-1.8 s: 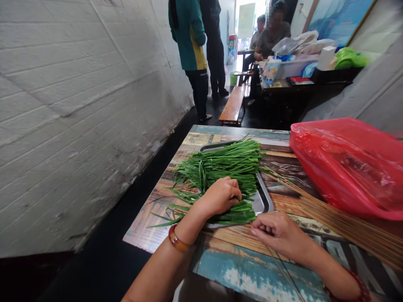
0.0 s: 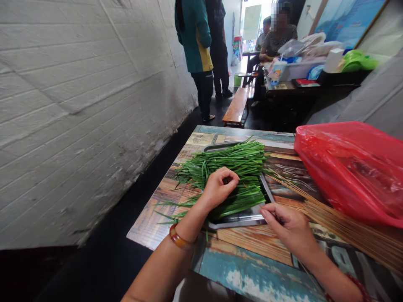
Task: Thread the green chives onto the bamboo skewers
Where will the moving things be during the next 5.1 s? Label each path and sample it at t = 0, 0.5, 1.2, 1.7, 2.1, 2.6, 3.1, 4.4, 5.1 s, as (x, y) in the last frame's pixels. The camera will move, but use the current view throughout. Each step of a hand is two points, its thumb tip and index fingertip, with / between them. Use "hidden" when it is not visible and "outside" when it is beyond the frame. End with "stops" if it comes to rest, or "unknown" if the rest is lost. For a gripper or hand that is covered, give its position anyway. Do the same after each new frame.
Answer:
left hand: (236, 180)/(238, 184) (235, 184)/(238, 183) (239, 182)/(241, 184) (240, 183)/(242, 186) (240, 183)/(242, 186) (239, 183)/(243, 186) (240, 185)/(243, 190) (246, 189)/(242, 196) (243, 181)/(235, 191)
right hand: (264, 212)/(260, 217) (264, 211)/(261, 218) (263, 211)/(257, 213) (263, 210)/(257, 210) (263, 210)/(256, 211) (264, 209)/(257, 210) (263, 210)/(257, 211) stops

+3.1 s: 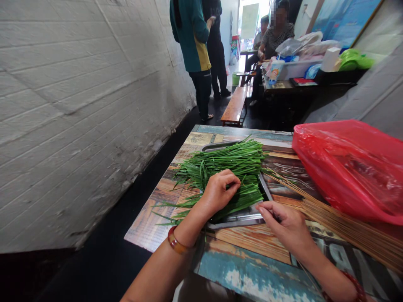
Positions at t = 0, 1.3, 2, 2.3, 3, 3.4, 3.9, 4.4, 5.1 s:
bamboo skewer of green chives: (246, 196) (245, 198) (241, 194) (240, 194) (240, 200) (241, 196) (240, 197) (244, 196) (245, 220)
left hand: (238, 184)/(241, 189) (244, 189)/(240, 196) (241, 181)/(233, 190) (244, 184)/(239, 190) (250, 191)/(246, 204) (242, 181)/(241, 189) (244, 182)/(237, 189) (247, 192)/(237, 198) (236, 193)/(239, 194)
right hand: (262, 209)/(255, 211) (260, 211)/(255, 214) (260, 210)/(256, 214) (259, 210)/(256, 214) (258, 210)/(254, 214) (259, 208)/(257, 216) (258, 209)/(255, 216) (260, 207)/(257, 213) (258, 234)/(277, 254)

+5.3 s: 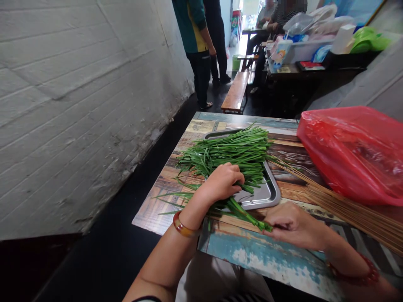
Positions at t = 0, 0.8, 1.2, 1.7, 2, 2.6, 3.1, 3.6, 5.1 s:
bamboo skewer of green chives: (251, 217) (252, 189) (253, 184) stops
left hand: (241, 188)/(242, 187) (239, 165)/(240, 168) (239, 163)/(241, 169) (238, 168)/(239, 170) (242, 167)/(239, 168) (241, 161)/(242, 169) (241, 168)/(241, 168) (239, 170)/(238, 170) (246, 166)/(241, 169)
right hand: (264, 227)/(282, 243) (267, 197)/(262, 202) (270, 193)/(263, 197) stops

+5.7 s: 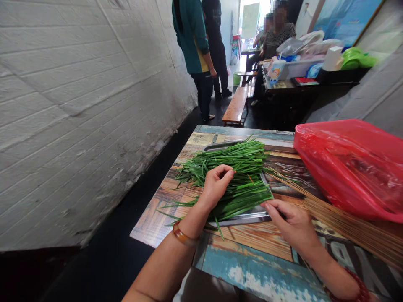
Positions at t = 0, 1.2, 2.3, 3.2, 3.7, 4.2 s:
left hand: (234, 172)/(234, 175) (241, 179)/(243, 182) (244, 186)/(246, 188) (228, 169)/(227, 173) (240, 178)/(239, 173) (242, 178)/(245, 180)

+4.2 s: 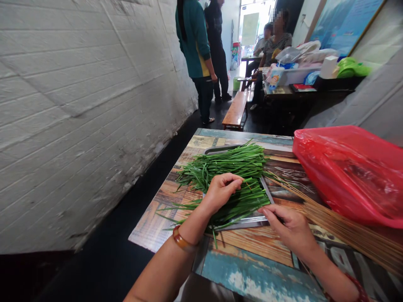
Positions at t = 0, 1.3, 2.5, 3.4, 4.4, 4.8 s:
left hand: (243, 181)/(245, 183) (241, 183)/(242, 183) (246, 187)/(250, 189) (247, 191)/(246, 191) (239, 180)/(240, 179) (241, 182)/(240, 184)

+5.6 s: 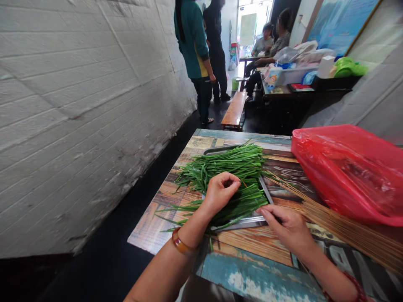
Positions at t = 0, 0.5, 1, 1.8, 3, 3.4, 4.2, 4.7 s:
bamboo skewer of green chives: (249, 200) (250, 201) (250, 201) (250, 200) (243, 193) (257, 177) (227, 231) (224, 203)
left hand: (241, 184)/(240, 185) (238, 183)/(240, 186) (238, 183)/(242, 185) (243, 187)/(247, 188) (249, 194)/(244, 194) (235, 193)/(233, 191) (250, 254)/(258, 178) (223, 232)/(228, 220)
right hand: (263, 212)/(256, 215) (263, 211)/(257, 215) (263, 211)/(256, 215) (264, 210)/(257, 214) (267, 203)/(260, 206) (311, 190)/(294, 190) (337, 251)/(301, 225) (250, 216)/(244, 211)

